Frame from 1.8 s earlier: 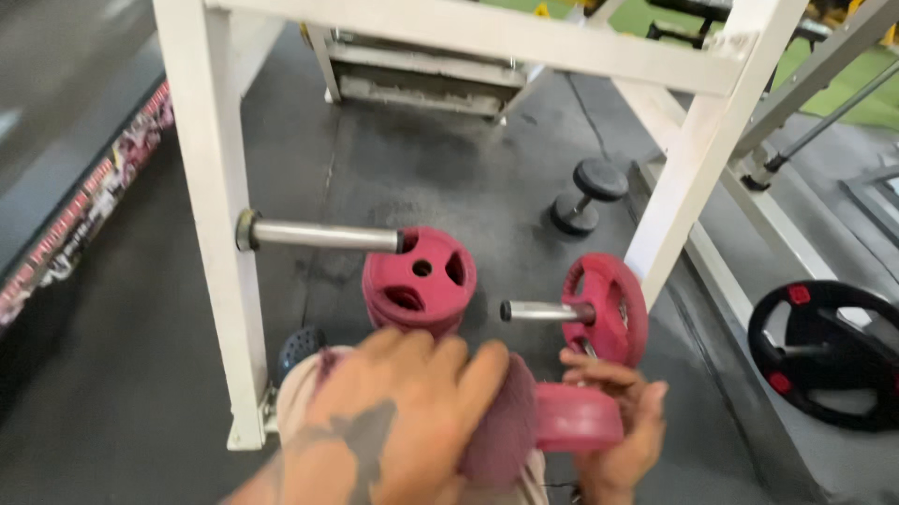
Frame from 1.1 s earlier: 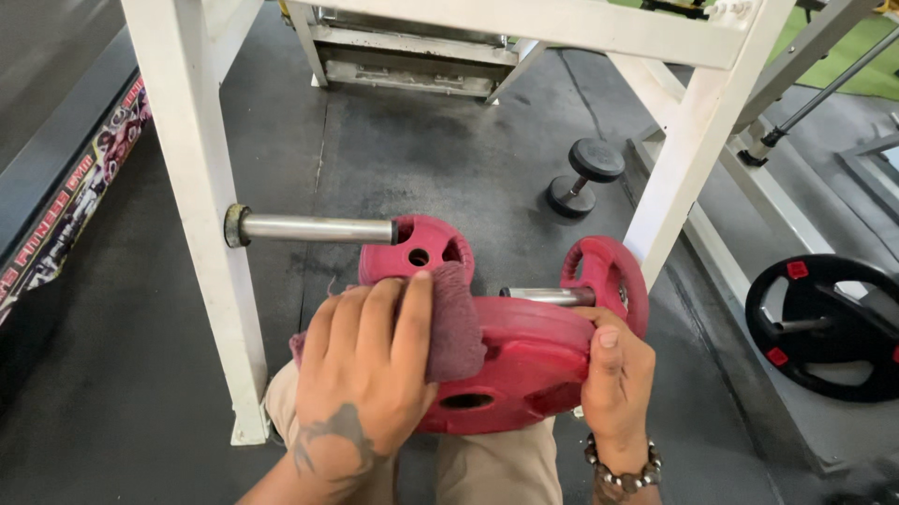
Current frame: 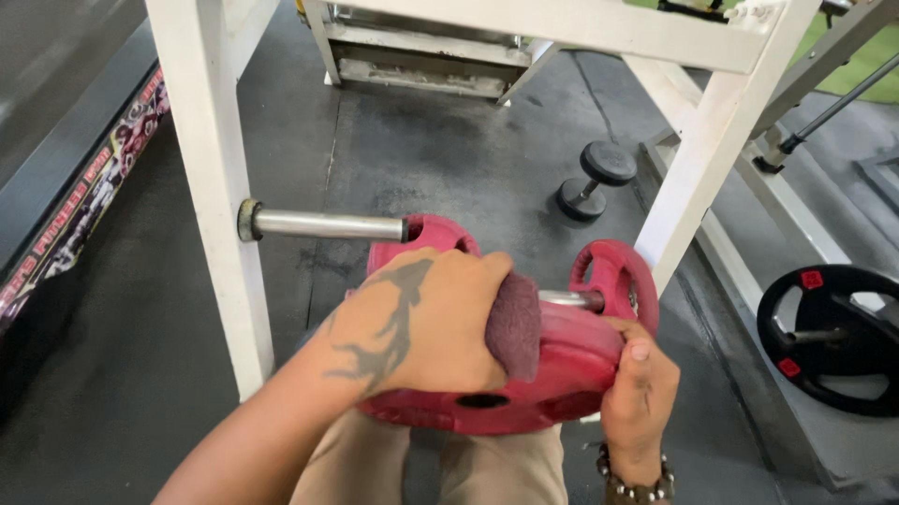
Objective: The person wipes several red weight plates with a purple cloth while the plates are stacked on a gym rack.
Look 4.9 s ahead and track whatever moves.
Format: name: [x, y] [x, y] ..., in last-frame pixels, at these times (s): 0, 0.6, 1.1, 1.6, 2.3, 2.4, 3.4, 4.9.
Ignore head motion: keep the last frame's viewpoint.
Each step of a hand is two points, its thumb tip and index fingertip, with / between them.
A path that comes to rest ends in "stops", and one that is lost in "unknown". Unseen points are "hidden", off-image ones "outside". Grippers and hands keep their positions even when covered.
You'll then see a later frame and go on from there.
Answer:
purple cloth: [485, 325] [474, 325] [449, 330] [455, 322] [467, 329] [459, 329] [495, 341] [480, 333]
left hand: [502, 371]/[479, 309] [493, 377]/[487, 296] [468, 373]/[461, 321] [466, 328]/[490, 272] [492, 377]/[479, 311] [481, 373]/[466, 320] [571, 469]/[516, 306] [528, 394]/[497, 283]

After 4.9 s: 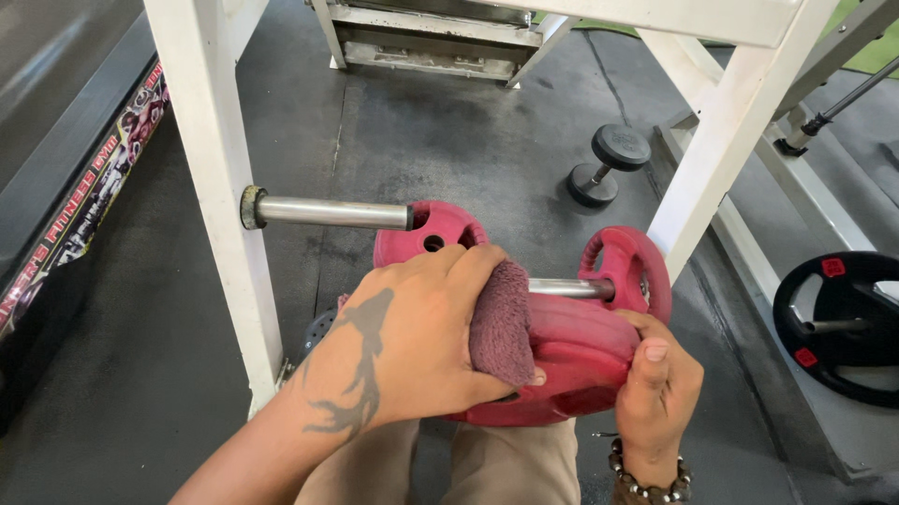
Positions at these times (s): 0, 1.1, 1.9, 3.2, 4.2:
purple cloth: [485, 323] [405, 325] [432, 329] [391, 330] [444, 333]
left hand: [534, 386]/[502, 271] [450, 358]/[430, 277] [485, 385]/[456, 272] [453, 362]/[425, 286] [521, 400]/[448, 274]
right hand: [659, 342]/[610, 323] [657, 337]/[605, 329] [654, 344]/[602, 328] [659, 364]/[608, 337] [655, 348]/[607, 324]

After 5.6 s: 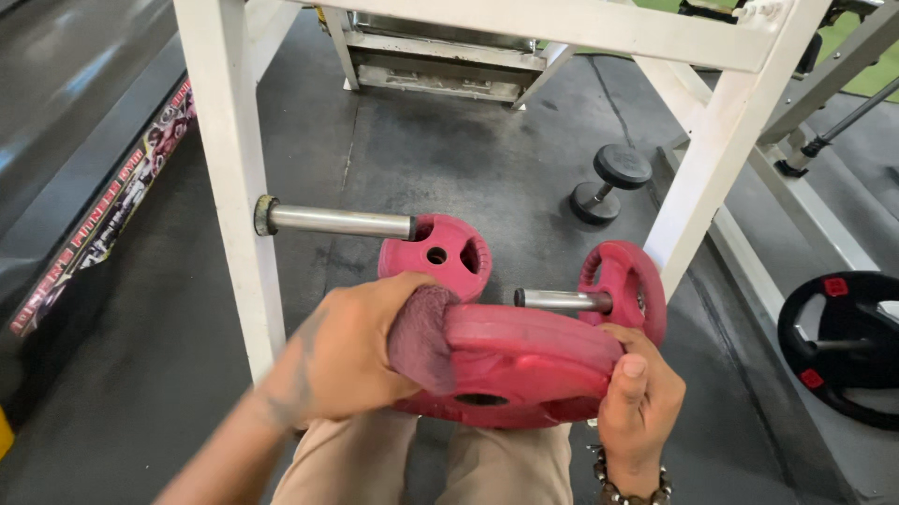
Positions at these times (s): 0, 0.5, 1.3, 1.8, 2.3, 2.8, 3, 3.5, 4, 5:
red weight plate: [480, 369] [481, 358] [484, 362] [484, 360] [485, 360] [484, 363] [484, 358] [487, 360] [493, 366] [506, 359]
purple cloth: [419, 337] [425, 309] [491, 323] [431, 312] [447, 311] [399, 312] [416, 308] [501, 305] [439, 312] [541, 314]
left hand: [423, 367]/[448, 315] [458, 335]/[413, 262] [489, 376]/[497, 271] [442, 360]/[477, 282] [448, 312]/[444, 253] [426, 353]/[465, 286] [427, 344]/[460, 275] [490, 328]/[516, 287] [468, 359]/[502, 293] [623, 405]/[623, 313]
right hand: [636, 359]/[594, 342] [626, 330]/[588, 330] [631, 338]/[596, 350] [636, 336]/[596, 332] [636, 337]/[597, 323] [635, 337]/[593, 327] [633, 330]/[592, 320] [639, 337]/[601, 320] [640, 354]/[612, 356] [642, 381]/[606, 342]

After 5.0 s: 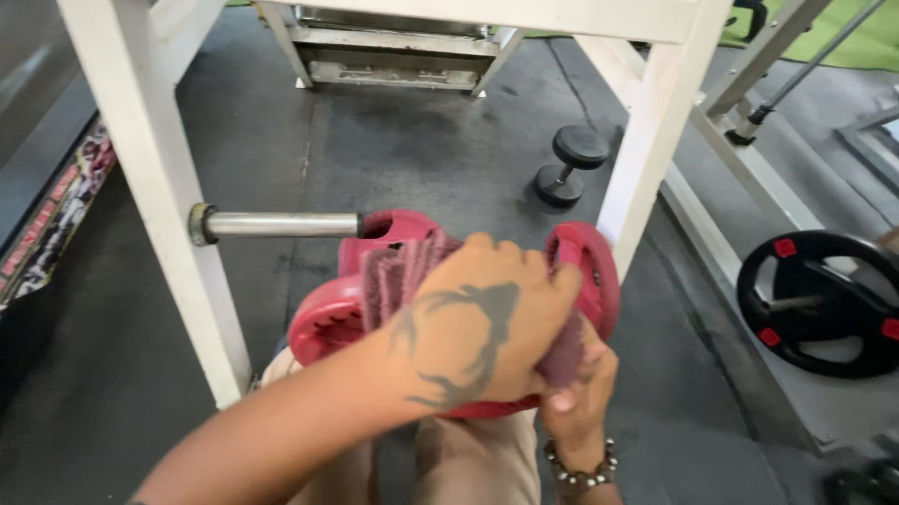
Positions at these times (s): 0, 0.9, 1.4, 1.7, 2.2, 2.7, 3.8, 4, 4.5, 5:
red weight plate: [442, 351] [433, 342] [386, 349] [388, 338] [392, 328] [395, 332] [394, 327] [394, 328] [405, 324] [398, 330]
purple cloth: [471, 302] [472, 326] [422, 309] [403, 280] [512, 293] [519, 295] [525, 300] [439, 273] [484, 357] [514, 270]
left hand: [555, 385]/[549, 293] [475, 383]/[447, 253] [429, 329]/[395, 249] [363, 241]/[366, 213] [397, 266]/[393, 273] [402, 268]/[400, 273] [394, 273]/[394, 248] [391, 273]/[395, 247] [382, 244]/[391, 238] [396, 266]/[377, 256]
right hand: [570, 359]/[542, 323] [580, 320]/[535, 290] [407, 431]/[409, 233] [378, 337]/[389, 222] [480, 329]/[515, 250] [488, 329]/[518, 247] [504, 332]/[539, 258] [429, 302]/[435, 230] [458, 396]/[447, 360] [493, 293]/[530, 235]

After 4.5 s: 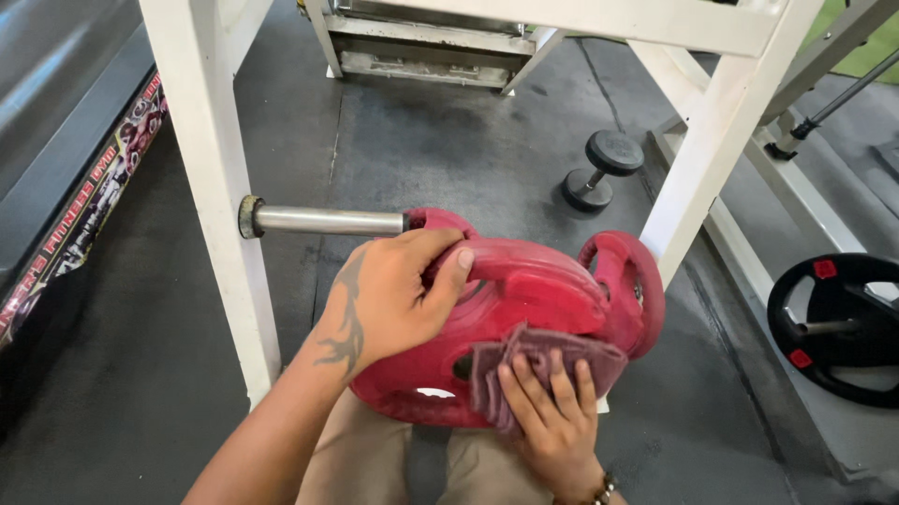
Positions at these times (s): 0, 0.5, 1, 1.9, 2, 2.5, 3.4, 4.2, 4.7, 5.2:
red weight plate: [480, 339] [471, 345] [466, 360] [467, 364] [469, 364] [467, 368] [463, 328] [456, 412] [442, 415] [446, 416]
purple cloth: [541, 372] [591, 289] [617, 339] [429, 398] [467, 382] [446, 400] [613, 331] [575, 350] [484, 364] [537, 433]
left hand: [464, 256]/[466, 248] [476, 280]/[450, 265] [468, 302]/[445, 261] [435, 284]/[410, 321] [437, 287]/[411, 321] [441, 308]/[431, 320] [457, 244]/[417, 241] [402, 335]/[373, 331] [427, 297]/[408, 316] [428, 293]/[401, 323]
right hand: [513, 410]/[501, 372] [568, 311]/[609, 254] [591, 359]/[632, 307] [388, 405]/[389, 375] [430, 394]/[418, 371] [396, 405]/[397, 379] [602, 328]/[644, 313] [564, 341]/[580, 320] [486, 398]/[485, 337] [537, 473]/[532, 409]

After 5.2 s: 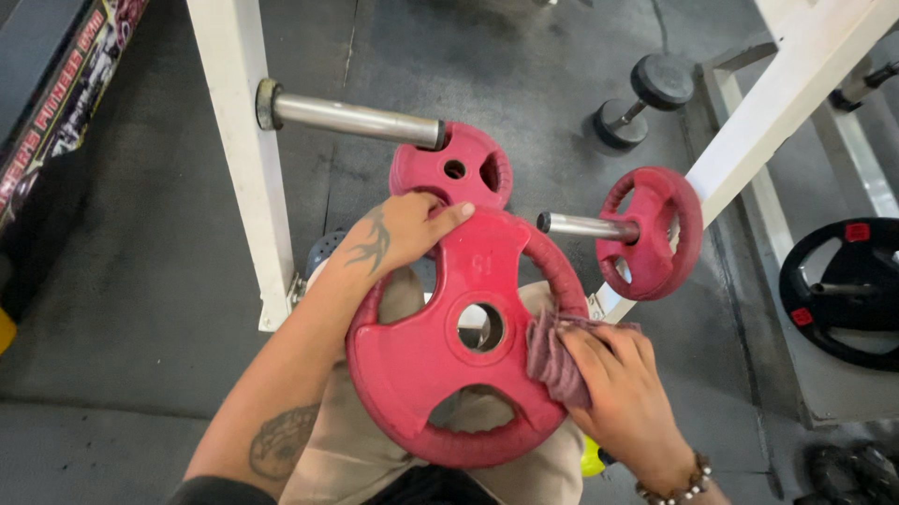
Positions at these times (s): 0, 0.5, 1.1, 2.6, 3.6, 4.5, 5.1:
red weight plate: [475, 332] [490, 319] [506, 323] [493, 324] [499, 325] [489, 323] [489, 326]
purple cloth: [565, 358] [548, 414] [524, 356] [589, 343] [469, 410] [484, 267] [477, 233]
left hand: [470, 204]/[434, 234] [509, 196]/[466, 223] [520, 203]/[481, 226] [507, 200]/[464, 232] [504, 205]/[476, 229] [466, 163]/[443, 239] [445, 150]/[468, 226]
right hand: [559, 394]/[564, 334] [564, 450]/[514, 424] [493, 406]/[485, 406] [585, 364]/[579, 303] [445, 448]/[405, 412] [500, 292]/[462, 249] [469, 261]/[440, 221]

